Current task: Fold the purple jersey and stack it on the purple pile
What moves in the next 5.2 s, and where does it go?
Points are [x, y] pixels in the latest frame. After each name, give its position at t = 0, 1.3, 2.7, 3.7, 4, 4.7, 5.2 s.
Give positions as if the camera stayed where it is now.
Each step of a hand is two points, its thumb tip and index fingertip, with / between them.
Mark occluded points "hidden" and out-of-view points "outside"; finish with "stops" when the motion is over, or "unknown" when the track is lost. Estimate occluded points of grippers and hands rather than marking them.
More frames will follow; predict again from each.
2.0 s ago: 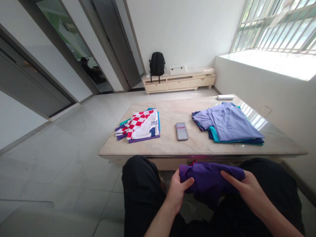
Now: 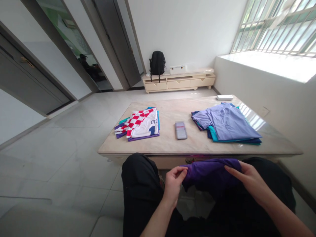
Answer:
purple jersey with pink patterned sleeve: [211, 174] [213, 178] [224, 118] [213, 112] stops
left hand: [189, 171]/[187, 168] [186, 182]/[189, 178] [189, 143]/[190, 146] [174, 130]/[175, 132] [176, 132]/[176, 132] stops
right hand: [225, 166]/[221, 162] [239, 170]/[239, 167] [236, 132]/[236, 133] [187, 133]/[184, 130] [186, 134]/[183, 135] [188, 133]/[185, 134] [187, 134]/[184, 131]

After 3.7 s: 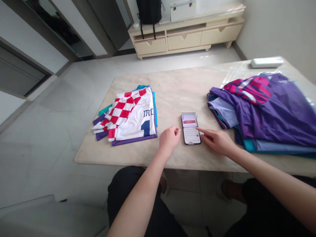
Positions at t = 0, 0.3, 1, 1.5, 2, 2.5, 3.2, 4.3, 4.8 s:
left hand: [179, 130]/[181, 132] [182, 132]/[184, 132] [183, 133]/[183, 131] [183, 133]/[183, 131] [183, 132]/[183, 131] [183, 132]/[183, 131] [183, 132]/[183, 131] [183, 132]/[183, 131] [187, 136]/[183, 132]
right hand: [202, 136]/[196, 129] [201, 140]/[194, 137] [204, 138]/[198, 136] [202, 138]/[196, 131] [202, 139]/[196, 130] [202, 141]/[194, 138] [202, 141]/[194, 136] [202, 139]/[196, 131] [203, 138]/[197, 128]

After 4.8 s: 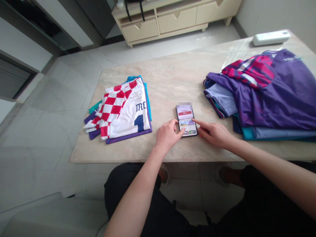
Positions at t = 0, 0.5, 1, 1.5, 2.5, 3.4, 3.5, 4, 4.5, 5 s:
right hand: [199, 129]/[192, 120] [199, 129]/[192, 120] [202, 127]/[196, 114] [200, 129]/[193, 122] [199, 129]/[193, 122] [192, 127]/[186, 118] [191, 126]/[187, 118] [191, 120]/[189, 111] [194, 122]/[188, 115] [200, 126]/[193, 124]

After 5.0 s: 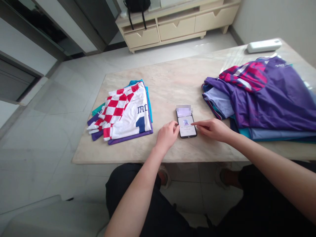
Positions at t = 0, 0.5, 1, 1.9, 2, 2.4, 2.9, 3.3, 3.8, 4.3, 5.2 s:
left hand: [179, 127]/[179, 126] [178, 127]/[178, 126] [178, 127]/[178, 125] [178, 127]/[179, 125] [178, 127]/[179, 125] [178, 127]/[178, 126] [178, 127]/[178, 126] [171, 123]/[173, 123] [154, 123]/[150, 118] stops

